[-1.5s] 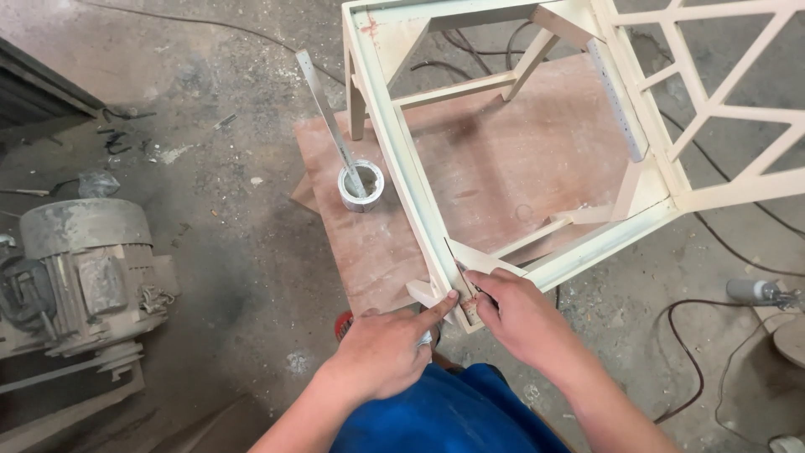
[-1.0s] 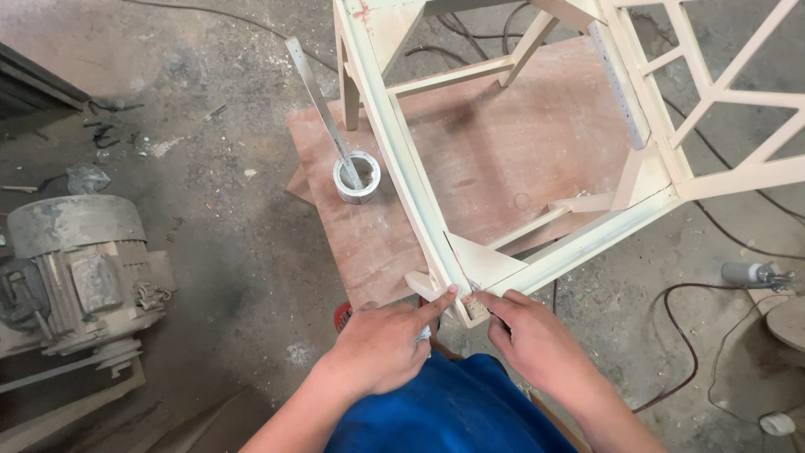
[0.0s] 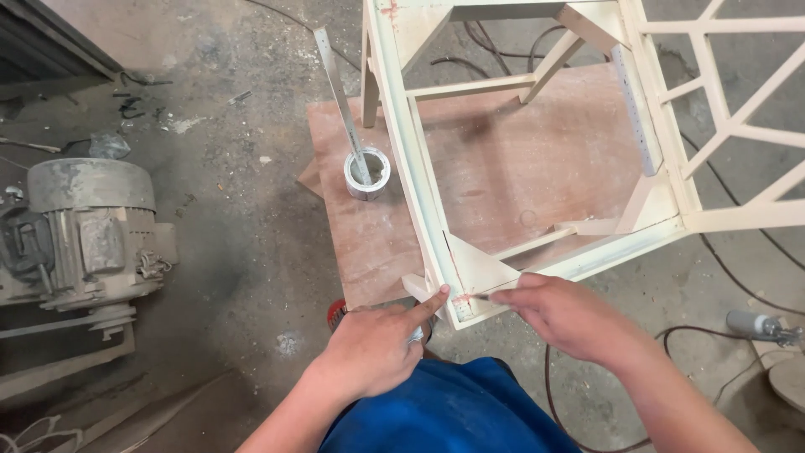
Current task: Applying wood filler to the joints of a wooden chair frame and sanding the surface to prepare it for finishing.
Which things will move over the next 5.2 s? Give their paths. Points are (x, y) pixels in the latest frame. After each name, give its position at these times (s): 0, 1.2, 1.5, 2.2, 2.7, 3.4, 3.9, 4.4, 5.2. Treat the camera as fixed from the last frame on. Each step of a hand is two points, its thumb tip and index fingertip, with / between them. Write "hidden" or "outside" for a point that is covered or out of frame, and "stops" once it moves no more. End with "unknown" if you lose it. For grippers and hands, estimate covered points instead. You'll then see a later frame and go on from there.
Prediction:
small dark-handled filler knife: (493, 297) (419, 338) (400, 337) (390, 352) (468, 415) (547, 397) (549, 400) (570, 378) (634, 310)
yellow sandpaper piece with pink filler and gray scraper: (416, 333) (371, 307) (363, 306) (369, 315) (353, 319) (461, 362) (437, 376) (418, 393) (406, 345)
left hand: (417, 337)/(448, 289) (349, 319)/(366, 305) (347, 323)/(360, 289) (335, 297)/(363, 284) (322, 295)/(347, 290) (449, 334)/(470, 318) (413, 353)/(446, 339) (391, 381)/(422, 359) (404, 340)/(415, 318)
right hand: (520, 310)/(490, 298) (423, 351)/(411, 330) (398, 347)/(390, 327) (394, 362)/(378, 337) (463, 422)/(451, 425) (535, 402)/(534, 403) (533, 407)/(538, 409) (604, 393)/(596, 390) (628, 323)/(618, 307)

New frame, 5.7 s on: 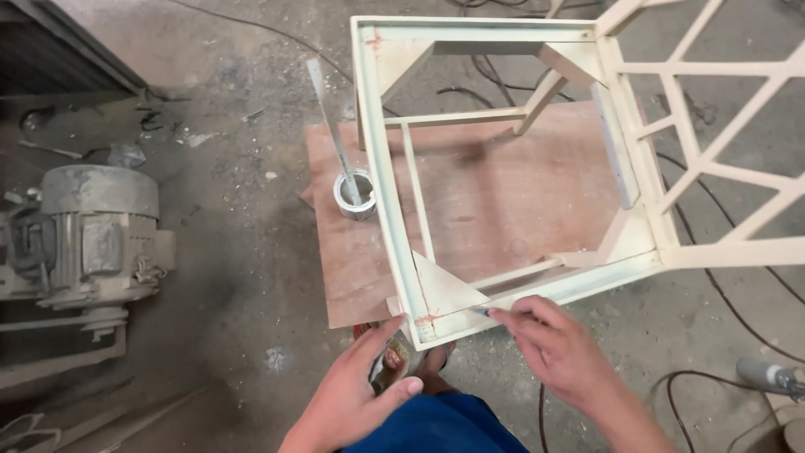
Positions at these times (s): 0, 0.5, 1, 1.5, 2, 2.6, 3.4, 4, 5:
small dark-handled filler knife: (493, 315) (464, 319) (458, 321) (472, 315) (498, 316) (492, 324) (481, 316) (490, 315) (504, 302)
yellow sandpaper piece with pink filler and gray scraper: (394, 360) (394, 384) (388, 388) stops
left hand: (420, 378)/(403, 316) (426, 401)/(418, 328) stops
right hand: (516, 336)/(490, 310) (492, 338)/(460, 319) (485, 336)/(457, 329) (507, 330)/(465, 318) (535, 337)/(486, 317) (520, 337)/(477, 324) (509, 336)/(470, 322) (522, 336)/(480, 323) (511, 310)/(508, 310)

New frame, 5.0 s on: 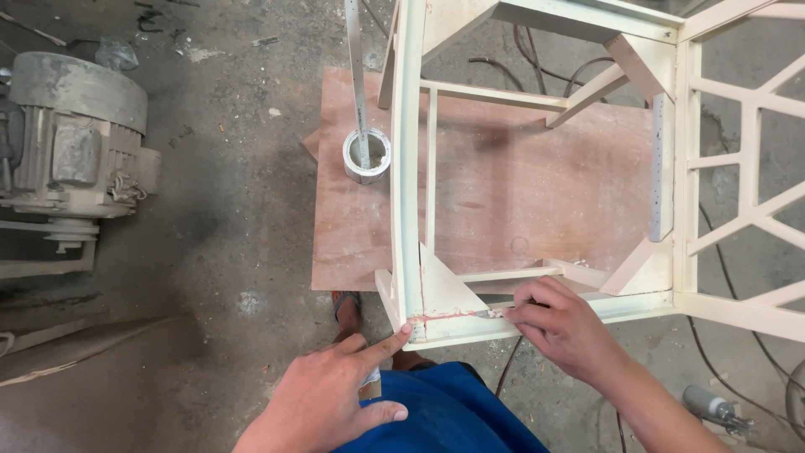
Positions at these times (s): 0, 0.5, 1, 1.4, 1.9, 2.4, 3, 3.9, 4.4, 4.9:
small dark-handled filler knife: (506, 311) (487, 307) (486, 309) (501, 325) (504, 318) (486, 310) (449, 319) (488, 294) (519, 316) (458, 359)
yellow sandpaper piece with pink filler and gray scraper: (371, 383) (374, 382) (373, 383) (372, 384) (370, 384) (372, 383) (373, 381) (373, 381) (353, 336) (403, 338)
left hand: (409, 407)/(408, 324) (412, 411)/(409, 324) (411, 409)/(411, 324) (412, 407)/(411, 324) (411, 406)/(410, 324) (411, 410)/(410, 326) (408, 413)/(411, 325) (409, 417)/(412, 326) (340, 332)/(349, 282) (388, 338)/(367, 281)
right hand: (512, 321)/(508, 320) (504, 326)/(482, 307) (509, 332)/(475, 310) (526, 342)/(488, 321) (527, 337)/(489, 319) (510, 335)/(474, 312) (466, 345)/(439, 320) (512, 307)/(458, 306) (514, 323)/(500, 305) (458, 369)/(437, 348)

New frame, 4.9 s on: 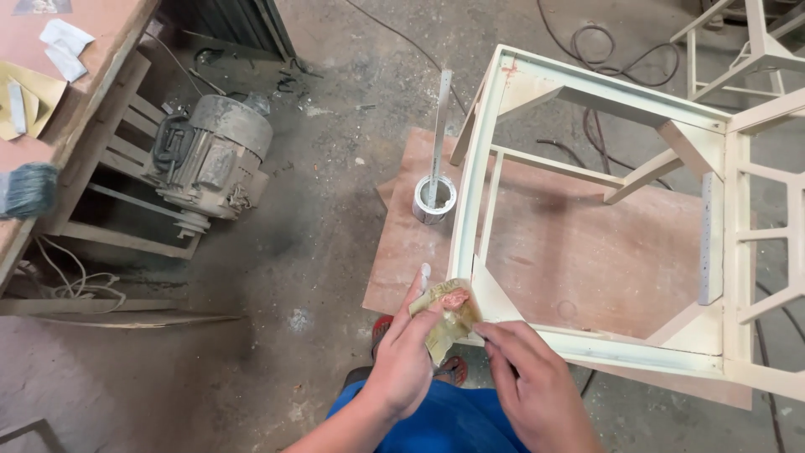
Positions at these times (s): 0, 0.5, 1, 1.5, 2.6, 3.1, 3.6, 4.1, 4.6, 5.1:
small dark-handled filler knife: (491, 342) (490, 341) (505, 363) (511, 344) (472, 343) (480, 334) (485, 325) (486, 326) (517, 307) (503, 274)
yellow sandpaper piece with pink filler and gray scraper: (447, 316) (459, 318) (456, 324) (422, 333) (405, 346) (399, 343) (403, 340) (411, 350) (412, 350) (418, 354)
left hand: (435, 306)/(424, 270) (449, 320)/(450, 282) (432, 307)/(444, 273) (444, 352)/(441, 295) (416, 387)/(448, 319) (410, 381)/(447, 320) (411, 379)/(448, 318) (432, 385)/(450, 315) (436, 384)/(451, 313) (445, 383)/(451, 313)
right hand: (489, 350)/(474, 330) (482, 344)/(467, 320) (503, 371)/(475, 357) (515, 349)/(495, 327) (471, 372)/(466, 347) (500, 362)/(484, 337) (507, 350)/(480, 325) (512, 347)/(483, 322) (527, 325)/(495, 309) (511, 283)/(485, 288)

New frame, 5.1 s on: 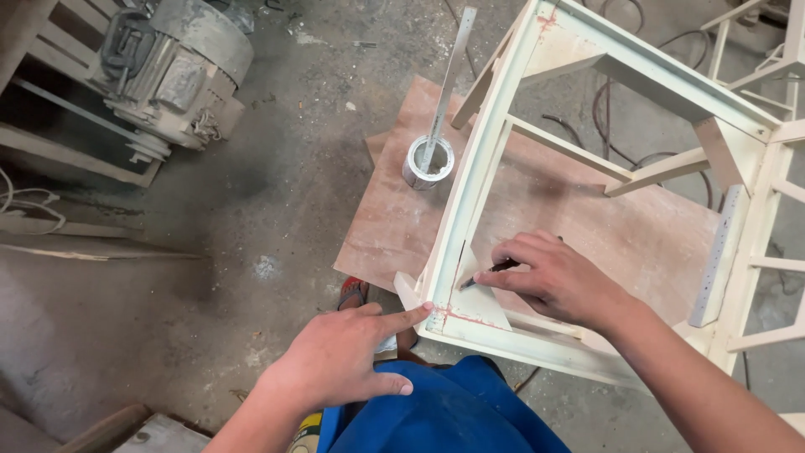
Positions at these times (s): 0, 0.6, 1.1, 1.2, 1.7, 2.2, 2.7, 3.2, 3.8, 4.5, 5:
small dark-handled filler knife: (496, 268) (480, 260) (484, 263) (498, 267) (473, 319) (482, 335) (470, 305) (463, 332) (464, 328) (450, 337) (472, 300)
yellow sandpaper piece with pink filler and gray scraper: (386, 347) (392, 352) (392, 352) (390, 350) (376, 336) (376, 333) (374, 334) (371, 331) stops
left hand: (412, 386)/(430, 304) (421, 390)/(430, 304) (421, 393)/(431, 304) (418, 392)/(432, 304) (387, 385)/(429, 308) (386, 380)/(430, 308) (387, 381)/(432, 308) (378, 378)/(429, 309) stops
right hand: (503, 279)/(473, 282) (489, 272)/(458, 289) (502, 283)/(469, 275) (505, 293)/(478, 271) (467, 327)/(466, 302) (469, 336)/(465, 312) (459, 300)/(462, 279) (455, 327)/(458, 302) (449, 330)/(455, 302) (440, 336)/(445, 308) (461, 301)/(463, 275)

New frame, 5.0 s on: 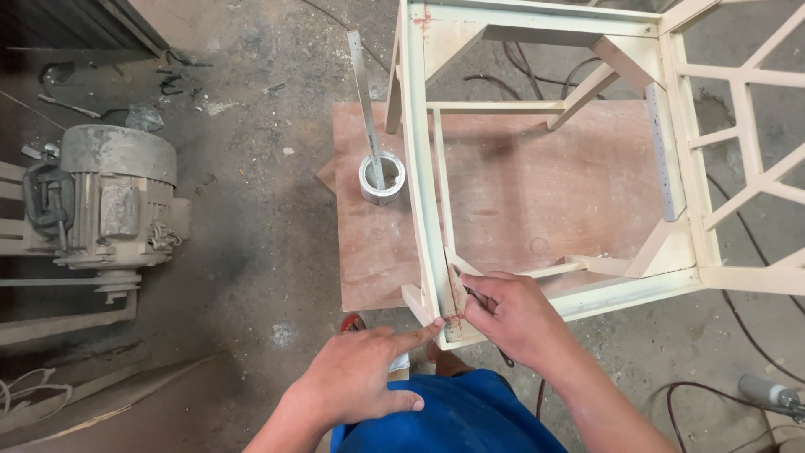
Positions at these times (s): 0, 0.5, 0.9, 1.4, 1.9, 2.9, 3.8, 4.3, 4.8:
small dark-handled filler knife: (477, 297) (464, 314) (473, 310) (472, 318) (488, 304) (486, 303) (490, 305) (501, 301) (484, 292)
yellow sandpaper piece with pink filler and gray scraper: (399, 366) (399, 366) (400, 366) (399, 365) (401, 366) (407, 369) (412, 370) stops
left hand: (424, 406)/(444, 325) (422, 406)/(444, 326) (423, 404)/(444, 326) (422, 403)/(443, 325) (426, 403)/(444, 325) (431, 403)/(444, 323) (437, 404)/(444, 319) stops
right hand: (468, 303)/(459, 277) (450, 321)/(442, 288) (462, 317)/(454, 286) (462, 324)/(456, 297) (506, 324)/(481, 304) (512, 306)/(466, 321) (513, 321)/(473, 319) (524, 310)/(475, 317) (503, 296)/(458, 310)

